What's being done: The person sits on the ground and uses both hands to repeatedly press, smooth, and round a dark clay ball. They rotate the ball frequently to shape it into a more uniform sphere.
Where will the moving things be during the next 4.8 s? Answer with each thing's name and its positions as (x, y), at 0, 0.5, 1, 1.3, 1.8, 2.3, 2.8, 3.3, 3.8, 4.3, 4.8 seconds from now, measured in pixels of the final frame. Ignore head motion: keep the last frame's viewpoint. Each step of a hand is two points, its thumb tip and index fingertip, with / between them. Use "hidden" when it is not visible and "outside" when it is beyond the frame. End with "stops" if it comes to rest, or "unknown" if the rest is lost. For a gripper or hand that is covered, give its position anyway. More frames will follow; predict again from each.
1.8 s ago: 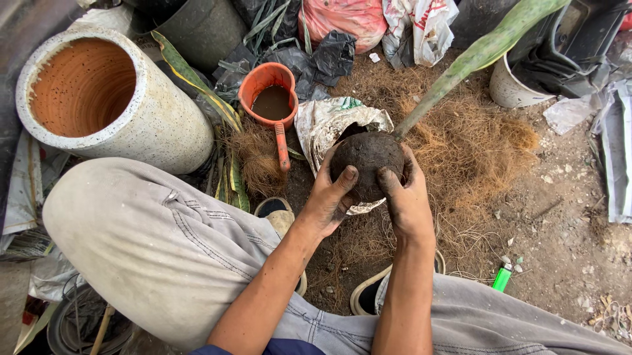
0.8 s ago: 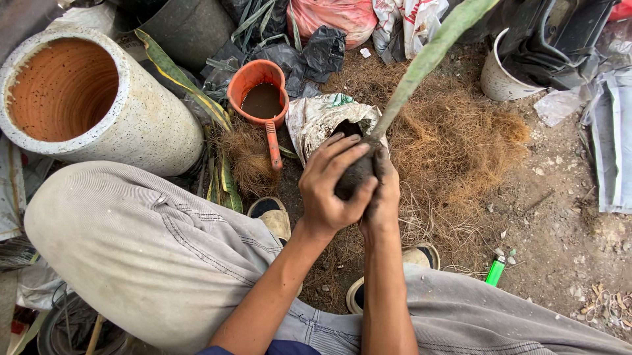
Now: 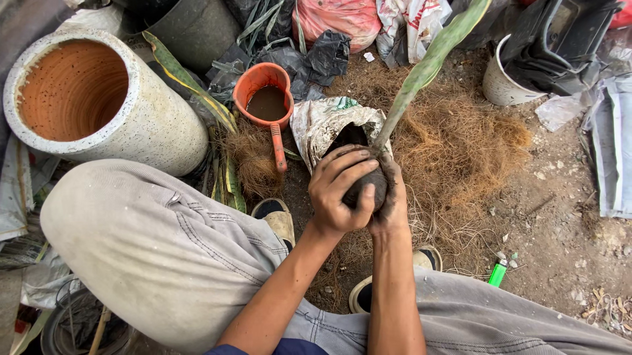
left hand: (372, 182)/(373, 160) (358, 184)/(360, 151) (354, 174)/(365, 161) (367, 206)/(370, 166) (336, 172)/(348, 152) (347, 172)/(354, 160) (350, 177)/(352, 148) (322, 159)/(343, 152) (338, 165)/(350, 156) (371, 180)/(361, 152) (349, 165)/(358, 142)
right hand: (392, 159)/(372, 154) (415, 156)/(378, 145) (411, 158)/(379, 153) (424, 161)/(392, 154) (412, 158)/(379, 151) (410, 157)/(370, 156) (411, 155)/(390, 148) (394, 146)/(378, 136) (397, 151)/(390, 146) (400, 151)/(385, 143) (399, 160)/(381, 152)

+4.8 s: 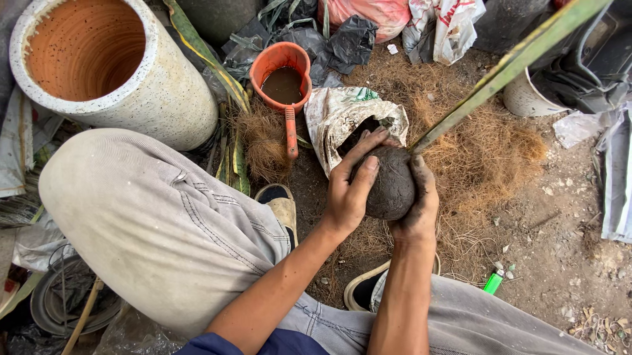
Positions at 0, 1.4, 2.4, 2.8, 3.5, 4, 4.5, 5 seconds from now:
dark clay ball with snake plant leaf: (386, 182) (352, 149) (349, 152) (349, 151) (349, 151) (351, 150) (355, 150) (355, 148)
left hand: (374, 162)/(384, 138) (321, 130)/(341, 117) (316, 132)/(340, 122) (316, 132)/(340, 124) (318, 132)/(343, 128) (318, 131)/(343, 127) (324, 133)/(350, 129) (321, 130)/(350, 128)
right hand: (423, 160)/(403, 150) (360, 190)/(375, 180) (357, 172)/(371, 161) (345, 172)/(388, 161) (338, 168)/(357, 151) (344, 160)/(356, 150) (352, 159)/(361, 150) (376, 149)/(387, 140)

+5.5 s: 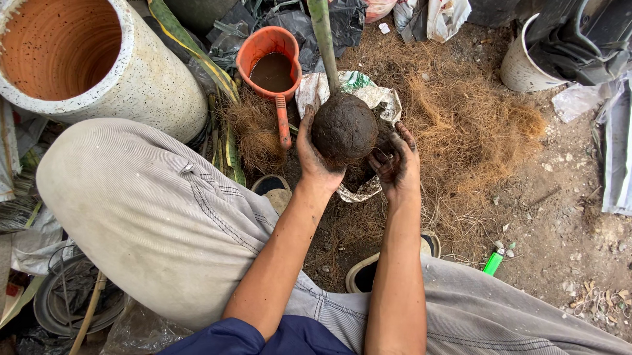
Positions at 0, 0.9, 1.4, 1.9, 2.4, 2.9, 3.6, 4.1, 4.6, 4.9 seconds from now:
dark clay ball with snake plant leaf: (344, 129) (344, 128) (344, 130) (345, 129) (333, 129) (324, 155) (321, 159) (304, 122) (309, 116) (311, 118)
small lump of wet mud: (383, 146) (388, 151) (394, 133) (400, 110) (408, 80) (332, 67) (337, 67) (366, 97) (359, 143) hidden
left hand: (307, 116)/(336, 105) (308, 114)/(333, 104) (307, 116)/(336, 107) (309, 114)/(336, 106) (292, 118)/(323, 107) (283, 139)/(311, 127) (278, 148)/(307, 137) (263, 115)/(288, 102) (270, 109)/(288, 94) (273, 107)/(291, 93)
right hand: (393, 139)/(398, 125) (414, 130)/(410, 146) (375, 145)/(379, 138) (377, 141)/(379, 135) (396, 74)/(397, 72) (328, 55)/(330, 62) (334, 52)/(328, 62) (355, 81)/(360, 95) (360, 134)/(360, 125) (344, 162)/(358, 135)

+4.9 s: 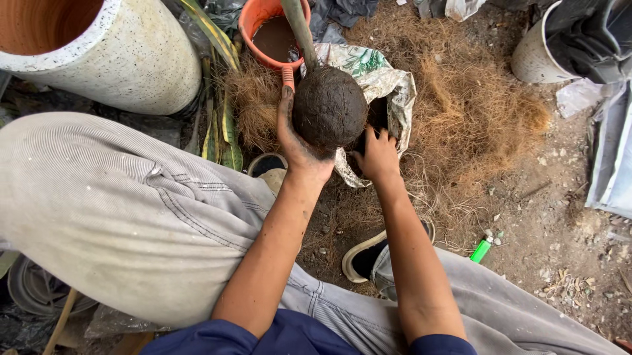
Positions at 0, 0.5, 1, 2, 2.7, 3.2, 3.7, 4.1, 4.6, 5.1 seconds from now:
dark clay ball with snake plant leaf: (330, 107) (332, 101) (335, 101) (340, 106) (349, 108) stops
small lump of wet mud: hidden hidden hidden (375, 139) (371, 147) (383, 128) hidden hidden hidden hidden
left hand: (285, 91)/(307, 74) (287, 90)/(313, 76) (291, 88)/(316, 75) (296, 96)/(288, 70) (307, 97)/(336, 85) (305, 95)/(328, 81) stops
right hand: (353, 152)/(371, 121) (350, 144)/(359, 124) (352, 135)/(358, 125) (397, 120)/(377, 120) (384, 129)/(375, 132) (368, 132)/(395, 123) (363, 144)/(396, 129) (374, 133)/(399, 126) (367, 145)/(380, 136) (356, 147)/(361, 135)

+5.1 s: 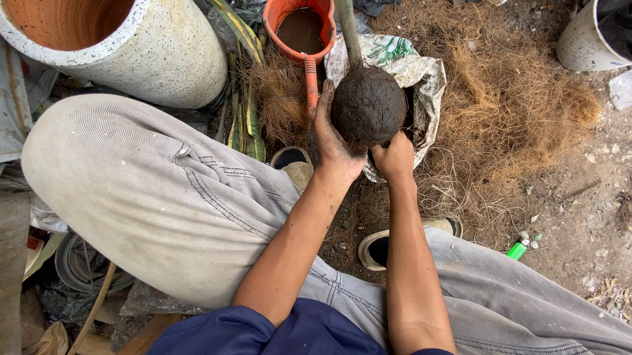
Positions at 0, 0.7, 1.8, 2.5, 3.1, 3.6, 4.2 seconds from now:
right hand: (377, 147)/(383, 135) (388, 136)/(415, 125) (391, 134)/(424, 122) (394, 142)/(412, 122) (399, 135)/(427, 122) (402, 135)/(415, 128) (401, 123)/(417, 118)

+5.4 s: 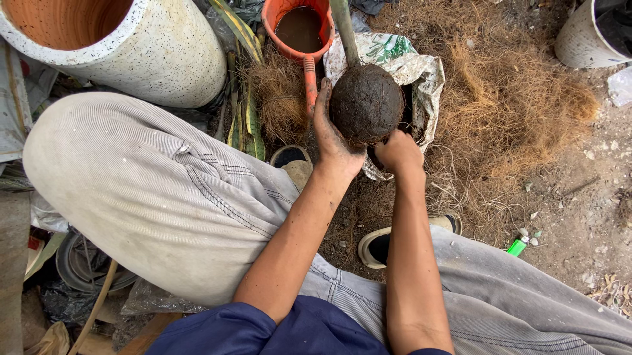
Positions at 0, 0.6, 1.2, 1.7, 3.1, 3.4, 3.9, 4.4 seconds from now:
small lump of wet mud: hidden (415, 124) (408, 129) (420, 115) (428, 140) (412, 128) (423, 132) (433, 102)
left hand: (324, 88)/(347, 77) (320, 91)/(349, 78) (317, 90)/(346, 77) (321, 92)/(350, 79) (325, 91)/(354, 78) (325, 89)/(354, 77) (326, 87)/(357, 77) (326, 79)/(356, 68)
right hand: (381, 147)/(392, 140) (441, 100)/(428, 107) (401, 117)/(397, 118) (413, 114)/(412, 110) (479, 118)/(467, 112) (436, 102)/(418, 104) (473, 115)/(458, 110) (432, 110)/(438, 99)

